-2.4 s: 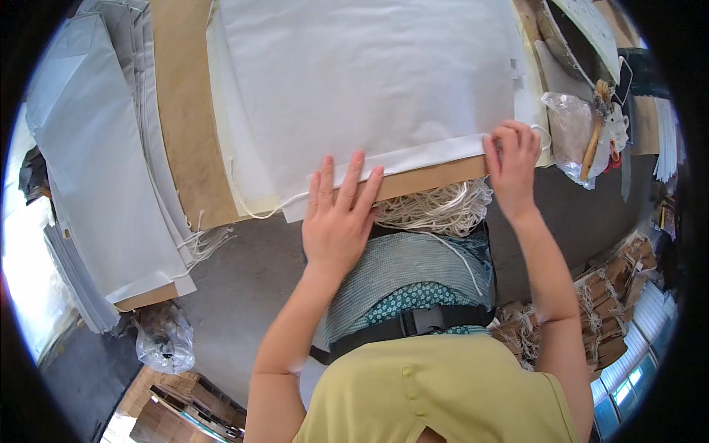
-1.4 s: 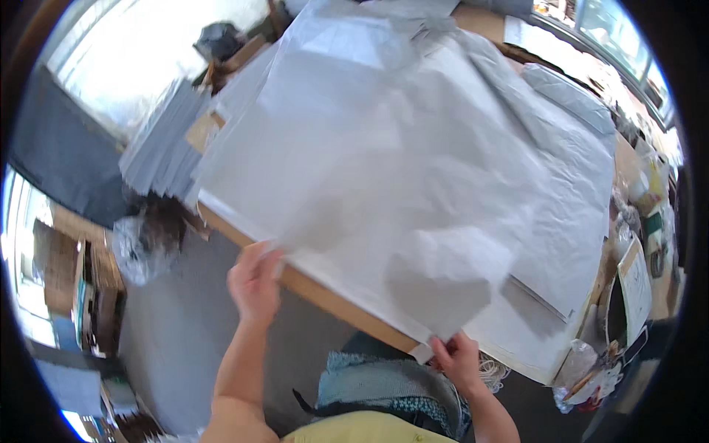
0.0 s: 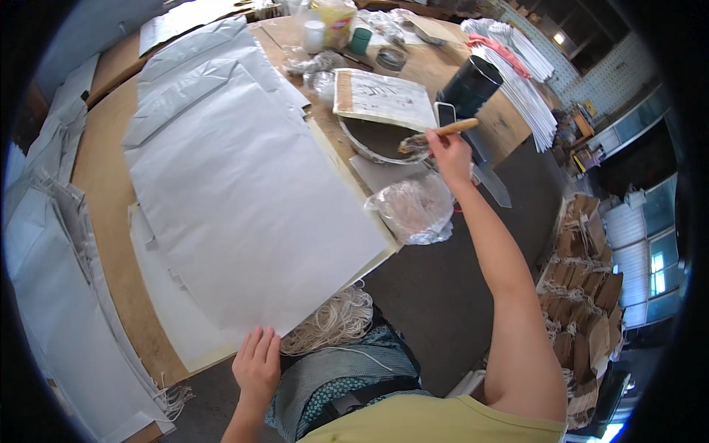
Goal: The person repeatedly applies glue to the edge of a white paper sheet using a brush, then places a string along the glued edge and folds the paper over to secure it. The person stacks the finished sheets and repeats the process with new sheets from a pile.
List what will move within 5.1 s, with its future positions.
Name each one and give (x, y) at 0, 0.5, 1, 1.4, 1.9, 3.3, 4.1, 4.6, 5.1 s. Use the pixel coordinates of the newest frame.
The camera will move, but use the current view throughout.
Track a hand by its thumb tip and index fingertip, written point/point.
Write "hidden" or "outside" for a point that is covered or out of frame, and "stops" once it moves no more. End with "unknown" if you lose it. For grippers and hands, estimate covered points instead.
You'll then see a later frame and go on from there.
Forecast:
white paper bag sheet: (255, 205) (246, 226) (262, 251) (262, 252) (259, 253) (254, 253) (254, 252) (244, 241) (174, 278)
wooden-handled glue brush: (438, 134) (431, 141) (327, 295) (403, 217) (420, 192) stops
white string: hidden hidden hidden hidden hidden (287, 313) (207, 361) (191, 360) (186, 377)
left hand: (276, 346)/(276, 336) (255, 357)/(252, 350) (256, 353)/(254, 348) (233, 357)/(232, 351) (301, 346)/(299, 341) (251, 350)/(231, 337) (287, 343)/(275, 311) (249, 359)/(222, 332) (146, 396)/(147, 393)
right hand: (428, 131)/(432, 137) (427, 134)/(426, 143) (318, 298)/(319, 294) (396, 219)/(394, 212) (372, 246)/(363, 237) (358, 269)/(359, 265) (346, 259)/(348, 252) (363, 277)/(353, 251) (309, 342)/(314, 336)

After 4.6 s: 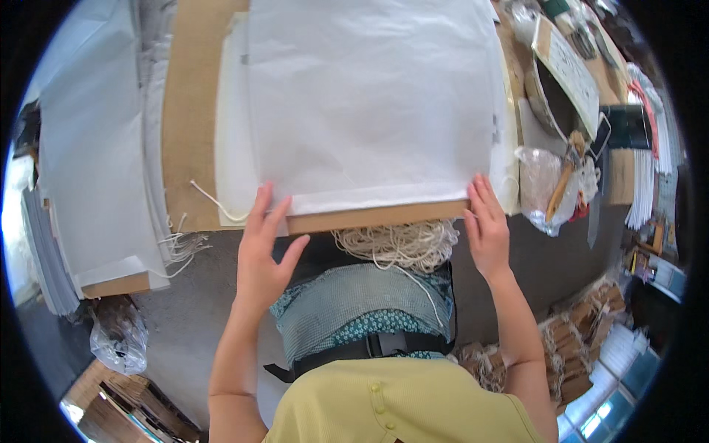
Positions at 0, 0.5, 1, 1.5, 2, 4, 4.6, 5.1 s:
white paper bag sheet: (371, 105) (269, 104) (98, 148) (96, 157) stops
white paper bag sheet: hidden hidden hidden outside (495, 63) (382, 129) (382, 129) (378, 121)
wooden-handled glue brush: (564, 177) (564, 177) (564, 177) (566, 172) (598, 145) (566, 179) stops
white string: (227, 214) (211, 234) (195, 255) stops
white string: hidden hidden hidden hidden hidden (375, 271) (377, 206) (380, 209)
left hand: (303, 241)/(290, 196) (148, 250)/(151, 245) (86, 287)/(71, 289) (320, 99)/(332, 81) (357, 229)/(366, 215) (363, 282)/(365, 278) (228, 224)/(228, 217) (306, 228)/(298, 206)
right hand: (465, 215)/(474, 185) (373, 249)/(380, 245) (252, 279)/(239, 259) (558, 194)/(556, 174) (593, 136)/(592, 141) (403, 276)/(392, 245) (510, 206)/(513, 210) (469, 220)/(473, 214)

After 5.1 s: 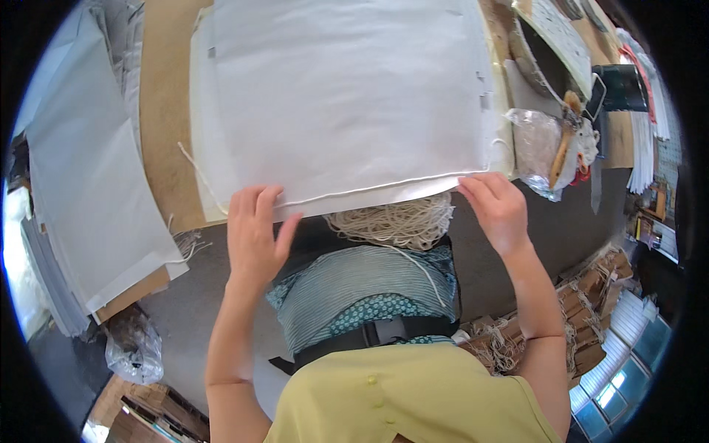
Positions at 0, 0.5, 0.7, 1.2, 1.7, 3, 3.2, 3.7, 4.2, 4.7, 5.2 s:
white paper bag sheet: (352, 94) (342, 92) (341, 94) (350, 92) (310, 49) (64, 176) (54, 173) (45, 195) (51, 192) stops
white paper bag sheet: hidden hidden hidden hidden hidden outside outside outside outside outside (387, 42)
wooden-handled glue brush: (565, 137) (565, 137) (565, 137) (565, 137) (565, 137) (565, 137) (565, 137) (565, 137) (565, 137) (561, 135) (583, 104)
white string: (371, 187) (207, 189) (225, 211) (222, 209) hidden hidden (121, 231) stops
stack of white paper bags with strings: (126, 72) (126, 72) (126, 72) (126, 72) (126, 72) (102, 64) (102, 68) (81, 119) (83, 171) stops
left hand: (292, 214)/(280, 192) (280, 194)/(275, 191) (336, 207)/(342, 177) (311, 230)/(318, 188) (232, 205)/(237, 211) (139, 160)/(138, 128) (122, 171)/(124, 135) (92, 201)/(94, 176) (286, 81)/(303, 55) (342, 134)/(354, 116) (316, 224)/(323, 211)
right hand: (465, 189)/(468, 182) (451, 158)/(459, 156) (451, 159)/(458, 154) (400, 211)/(398, 174) (460, 165)/(466, 159) (396, 90)/(391, 72) (398, 92)/(392, 72) (404, 98)/(399, 75) (407, 111)/(403, 91) (558, 155)/(554, 135) (577, 93)/(573, 103)

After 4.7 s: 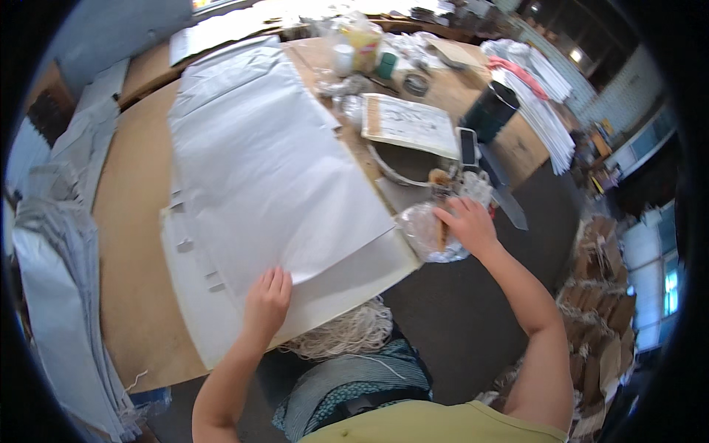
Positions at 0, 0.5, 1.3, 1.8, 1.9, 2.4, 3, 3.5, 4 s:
white paper bag sheet: (271, 177) (289, 213) (298, 259) (288, 263) (288, 263) (288, 263) (288, 263) (284, 258) (281, 261)
wooden-handled glue brush: (441, 208) (451, 167) (374, 288) (451, 206) (441, 215) stops
white string: hidden hidden hidden hidden hidden (321, 379) (316, 313) (313, 315) (226, 355)
left hand: (282, 289)/(285, 274) (287, 357)/(287, 346) (277, 354)/(278, 348) (275, 371)/(276, 360) (303, 372)/(308, 358) (306, 396)/(303, 390) (232, 357)/(229, 349) (271, 347)/(256, 338) (282, 334)/(283, 316)
right hand: (450, 222)/(439, 210) (444, 162)/(448, 170) (369, 287)/(374, 287) (461, 209)/(452, 195) (460, 215)/(449, 202) (345, 367)/(336, 360) (398, 266)/(401, 262) (377, 279)/(380, 275) (370, 272)/(373, 266)

